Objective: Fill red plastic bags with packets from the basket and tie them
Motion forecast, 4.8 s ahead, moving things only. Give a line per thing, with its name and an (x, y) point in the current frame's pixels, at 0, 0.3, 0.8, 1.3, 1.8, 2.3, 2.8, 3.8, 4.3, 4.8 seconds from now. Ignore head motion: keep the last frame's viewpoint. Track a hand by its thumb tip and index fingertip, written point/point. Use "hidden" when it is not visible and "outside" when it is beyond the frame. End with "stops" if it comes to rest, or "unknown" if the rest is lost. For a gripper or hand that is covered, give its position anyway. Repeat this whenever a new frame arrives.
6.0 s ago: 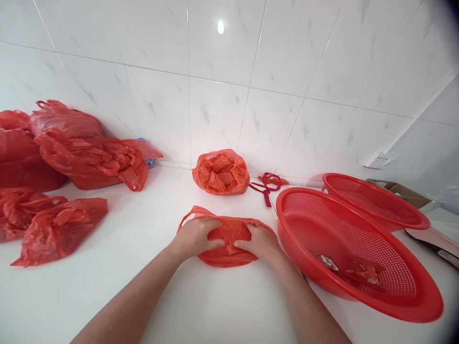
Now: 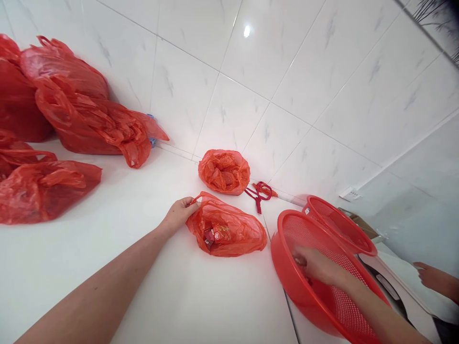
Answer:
red plastic bag: (227, 229) (227, 230) (227, 231) (226, 229) (227, 230) (230, 231) (253, 217) (223, 249) (227, 213) (233, 227)
red plastic colander basket: (331, 279) (331, 279) (331, 279) (348, 288) (333, 268) stops
dark red and white snack packets: (300, 259) (293, 210) (231, 235) (231, 235) (231, 235) (231, 235) hidden hidden hidden hidden
left hand: (202, 204)/(196, 211) (202, 204)/(197, 211) (203, 204)/(196, 211) (204, 205)/(197, 212) (204, 206)/(197, 212) (203, 214)/(199, 206) (218, 160)/(209, 161) (205, 238)/(207, 231) (203, 196)/(203, 199) (223, 224)/(217, 205)
right hand: (305, 263)/(305, 259) (294, 219)/(290, 215) (258, 221)/(251, 212) (316, 331)/(296, 282) (320, 306)/(311, 275) (257, 250)/(256, 238) (313, 215)/(311, 203) (250, 233)/(240, 229) (250, 216)/(249, 214) (255, 220)/(247, 211)

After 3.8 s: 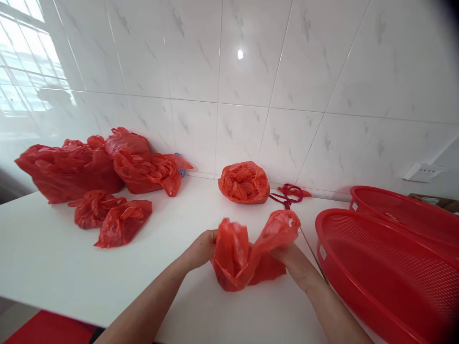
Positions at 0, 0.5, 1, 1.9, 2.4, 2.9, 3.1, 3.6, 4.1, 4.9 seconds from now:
red plastic bag: (247, 256) (250, 221) (256, 235) (251, 247) (250, 245) (250, 252) (255, 251) (255, 250) (252, 253) (256, 254)
left hand: (229, 246)/(231, 241) (224, 209)/(224, 212) (245, 232)/(238, 216) (239, 224)/(242, 225) (236, 219)/(237, 223) (250, 233)/(246, 233) (254, 243)/(250, 222) (244, 231)/(243, 237) (249, 236)/(244, 239) (249, 245)/(250, 247)
right hand: (271, 238)/(264, 235) (275, 222)/(274, 220) (277, 225)/(270, 217) (275, 224)/(275, 229) (276, 222)/(272, 238) (252, 235)/(247, 230) (259, 227)/(256, 237) (269, 225)/(259, 244) (259, 238)/(260, 239) (268, 242)/(260, 234)

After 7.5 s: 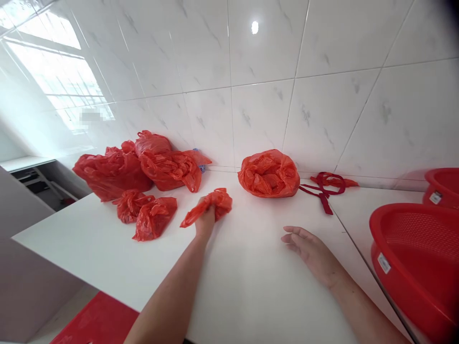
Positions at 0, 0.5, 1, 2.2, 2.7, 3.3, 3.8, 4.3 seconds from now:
red plastic bag: (212, 204) (183, 203) (157, 202) stops
red plastic bag: hidden hidden hidden (254, 141) (281, 234) (263, 214) (275, 230) (288, 229)
right hand: (294, 234)/(285, 230) (291, 233)/(283, 232) (288, 235)/(282, 232) (301, 229)/(292, 226) (293, 236)/(289, 223) (312, 225)/(311, 219) (301, 230)/(299, 232) (301, 231)/(305, 232)

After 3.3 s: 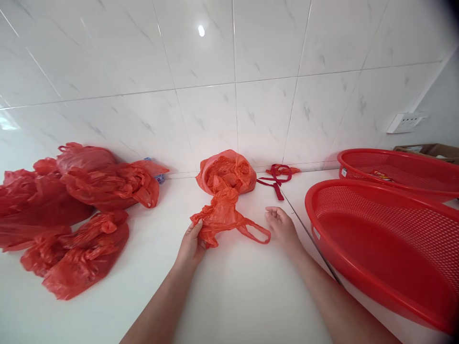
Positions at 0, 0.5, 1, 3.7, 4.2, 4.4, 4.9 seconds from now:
red plastic bag: (224, 216) (234, 229) (246, 225) (245, 242) (239, 237) (239, 236) (239, 247)
left hand: (203, 219)/(206, 217) (214, 222)/(221, 229) (233, 246)/(235, 225) (243, 265)/(244, 250) (206, 240)/(216, 232) (213, 232)/(224, 230) (226, 263)/(230, 234)
right hand: (265, 216)/(265, 210) (257, 223)/(256, 224) (256, 224)/(260, 224) (235, 245)/(237, 251) unknown

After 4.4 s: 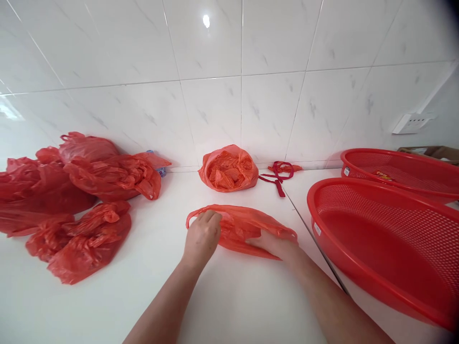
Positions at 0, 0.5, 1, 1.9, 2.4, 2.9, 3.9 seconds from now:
red plastic bag: (240, 229) (240, 240) (237, 235) (226, 224) (228, 223) (224, 219) (224, 218)
red plastic colander basket: (402, 171) (402, 171) (402, 171) (402, 171) (402, 171) (402, 171) outside
left hand: (215, 225)/(225, 223) (226, 255)/(231, 228) (225, 238)/(224, 224) (208, 218)/(209, 211) (199, 215)/(195, 208) (198, 216)/(197, 215) (197, 218)/(196, 214)
right hand: (250, 237)/(252, 229) (263, 211)/(255, 220) (266, 209)/(260, 207) (305, 210)/(314, 204) (373, 192)/(372, 190) (261, 230)/(264, 210) outside/(451, 313)

